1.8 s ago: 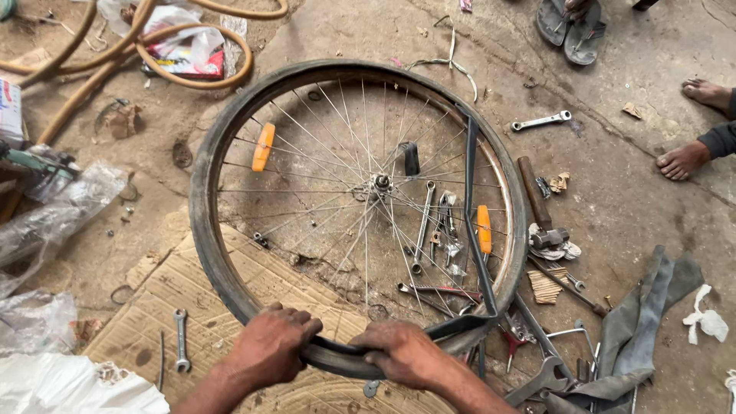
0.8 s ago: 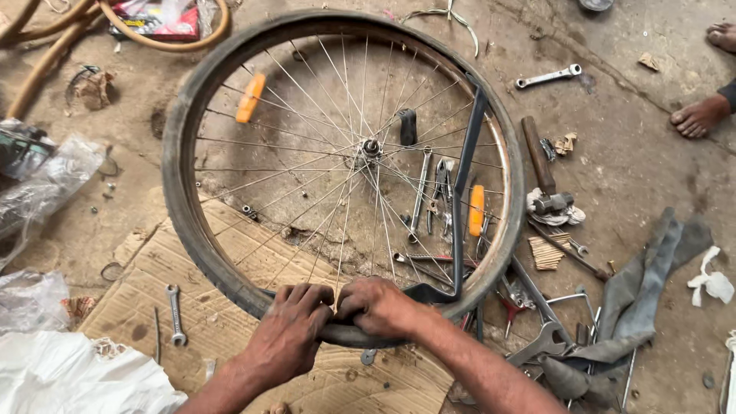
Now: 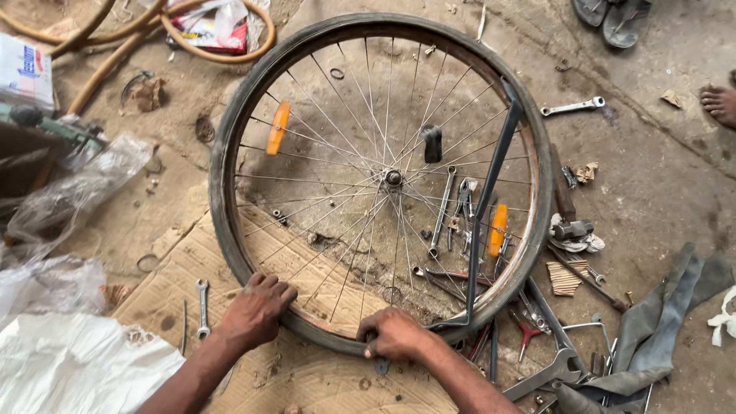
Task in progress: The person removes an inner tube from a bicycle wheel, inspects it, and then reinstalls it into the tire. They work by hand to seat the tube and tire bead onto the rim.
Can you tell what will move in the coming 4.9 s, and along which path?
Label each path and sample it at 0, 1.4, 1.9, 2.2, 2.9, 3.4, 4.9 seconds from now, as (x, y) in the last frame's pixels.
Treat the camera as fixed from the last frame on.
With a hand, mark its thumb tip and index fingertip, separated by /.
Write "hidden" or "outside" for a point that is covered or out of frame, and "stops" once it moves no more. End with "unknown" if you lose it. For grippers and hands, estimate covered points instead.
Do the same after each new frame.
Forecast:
spoked bicycle wheel with tire and orange reflectors: (384, 183) (385, 187) (383, 181) (381, 181) (379, 190) (378, 189) (383, 199)
black rubber inner tube: (478, 224) (486, 233) (478, 251) (483, 254) (478, 281) (472, 291) (471, 312)
left hand: (280, 309)/(300, 286) (316, 334)/(319, 318) (306, 337)/(322, 307) (335, 353)/(362, 309) (336, 368)/(348, 329) (315, 347)/(328, 320) (344, 359)/(347, 339)
right hand: (366, 358)/(362, 341) (375, 335)/(351, 331) (360, 352)/(357, 329) (398, 348)/(371, 320) (362, 382)/(363, 346) (361, 386)/(344, 335) (378, 362)/(339, 339)

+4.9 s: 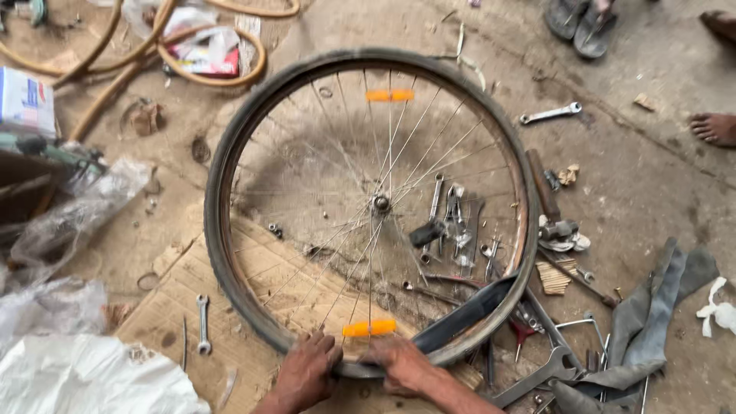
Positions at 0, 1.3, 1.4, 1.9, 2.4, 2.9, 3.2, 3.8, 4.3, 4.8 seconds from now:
spoked bicycle wheel with tire and orange reflectors: (375, 209) (389, 182) (390, 184) (382, 183) stops
black rubber inner tube: (466, 315) (458, 300) (460, 299) (450, 308) (457, 307) (456, 307) (459, 306) (441, 321) (439, 321) (370, 335)
left hand: (343, 368)/(345, 347) (336, 332)/(337, 313) (331, 325)/(334, 311) (352, 348)/(364, 313) (335, 345)/(350, 319) (335, 343)/(343, 324) (342, 346)/(356, 314) (342, 343)/(346, 310) (343, 344)/(342, 325) (344, 346)/(351, 312)
right hand: (377, 370)/(338, 348) (387, 337)/(367, 323) (396, 336)/(369, 323) (370, 356)/(359, 319) (384, 327)/(372, 323) (397, 343)/(371, 332) (390, 340)/(371, 342) (368, 350)/(354, 322) (388, 341)/(372, 332) (404, 329)/(389, 334)

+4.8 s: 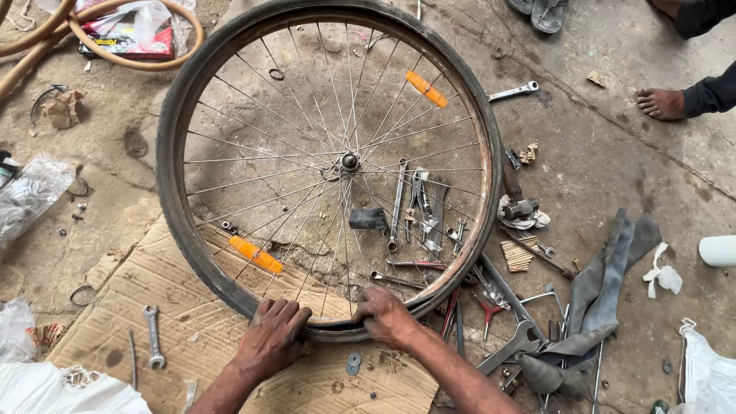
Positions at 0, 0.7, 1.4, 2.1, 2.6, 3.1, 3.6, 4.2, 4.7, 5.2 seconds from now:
spoked bicycle wheel with tire and orange reflectors: (338, 167) (338, 168) (342, 169) (347, 172) (342, 181) (340, 178) (342, 179) (344, 181) (347, 185) (345, 187)
left hand: (311, 342)/(316, 306) (313, 330)/(324, 314) (319, 332)/(319, 320) (262, 311)/(270, 293) (256, 284)/(239, 290) (250, 278)/(250, 276) (251, 277)/(252, 269) (218, 228)/(214, 240) (199, 212)/(176, 236) (151, 185)/(193, 222)
right hand: (373, 316)/(359, 323) (372, 348)/(351, 333) (400, 327)/(382, 312) (282, 310)/(278, 301) (305, 329)/(297, 322) (299, 333)/(294, 324) (300, 342)/(291, 325) (352, 349)/(344, 325) (366, 355)/(356, 330) (369, 354)/(358, 334)

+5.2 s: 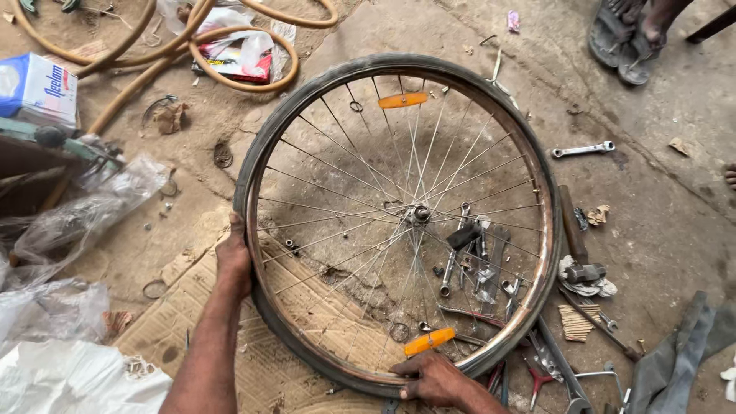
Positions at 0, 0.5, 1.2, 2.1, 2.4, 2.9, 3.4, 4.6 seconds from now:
spoked bicycle wheel with tire and orange reflectors: (406, 221) (402, 220) (409, 234) stops
left hand: (234, 195)/(259, 234) (311, 319)/(296, 313) (294, 304)/(259, 307) (238, 245)/(271, 268) (250, 231)/(263, 264) (284, 259)/(264, 262) (280, 236)/(264, 241) (293, 297)/(270, 301)
right hand: (404, 397)/(393, 372) (320, 365)/(320, 346) (308, 363)/(305, 345) (296, 361)/(305, 349) (289, 349)/(297, 342) (326, 371)/(325, 365) (315, 375)/(309, 350) (324, 379)/(323, 371)

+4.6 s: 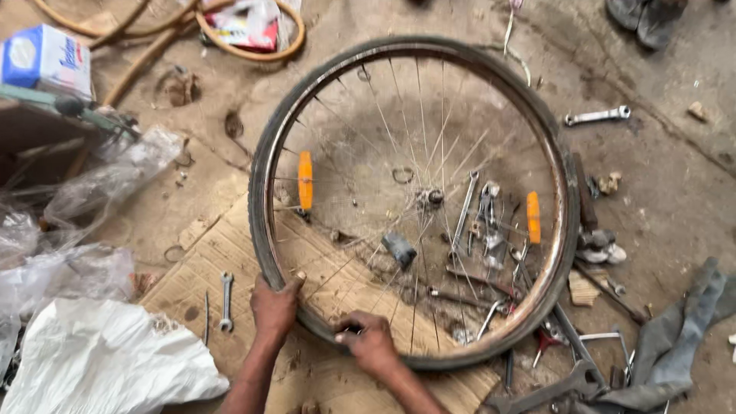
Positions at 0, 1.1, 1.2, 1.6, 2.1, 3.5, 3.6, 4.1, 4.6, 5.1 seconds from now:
spoked bicycle wheel with tire and orange reflectors: (421, 201) (423, 215) (427, 219) (431, 224) (437, 232) (438, 231) (441, 227) stops
left hand: (304, 262)/(282, 266) (319, 295)/(316, 305) (316, 291)/(315, 297) (311, 276)/(308, 274) (301, 231)/(291, 236) (321, 280)/(314, 278) (324, 280)/(320, 278) (314, 256)/(320, 254) (314, 226)/(297, 227) (291, 257)/(305, 279)
right hand: (335, 340)/(334, 333) (327, 332)/(322, 322) (321, 326)/(322, 312) (309, 323)/(311, 297) (301, 310)/(297, 302) (307, 320)/(313, 280) (312, 319)/(308, 290) (310, 319)/(314, 301) (319, 335)/(315, 322) (340, 341)/(334, 326)

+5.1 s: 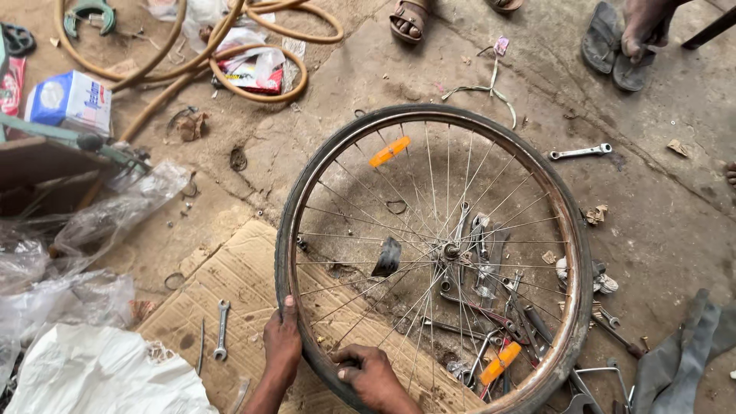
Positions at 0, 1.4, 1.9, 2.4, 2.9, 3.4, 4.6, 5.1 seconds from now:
left hand: (290, 286)/(303, 308) (284, 251)/(289, 284) (285, 263)/(290, 288) (280, 213)/(288, 254) (284, 233)/(296, 259) (312, 258)/(302, 257) (275, 260)/(294, 297) (284, 242)/(295, 277)
right hand: (336, 372)/(331, 356) (327, 374)/(324, 363) (320, 362)/(321, 349) (285, 310)/(282, 309) (284, 336)/(301, 322) (283, 341)/(300, 342) (314, 364)/(315, 346) (306, 362)/(313, 339)

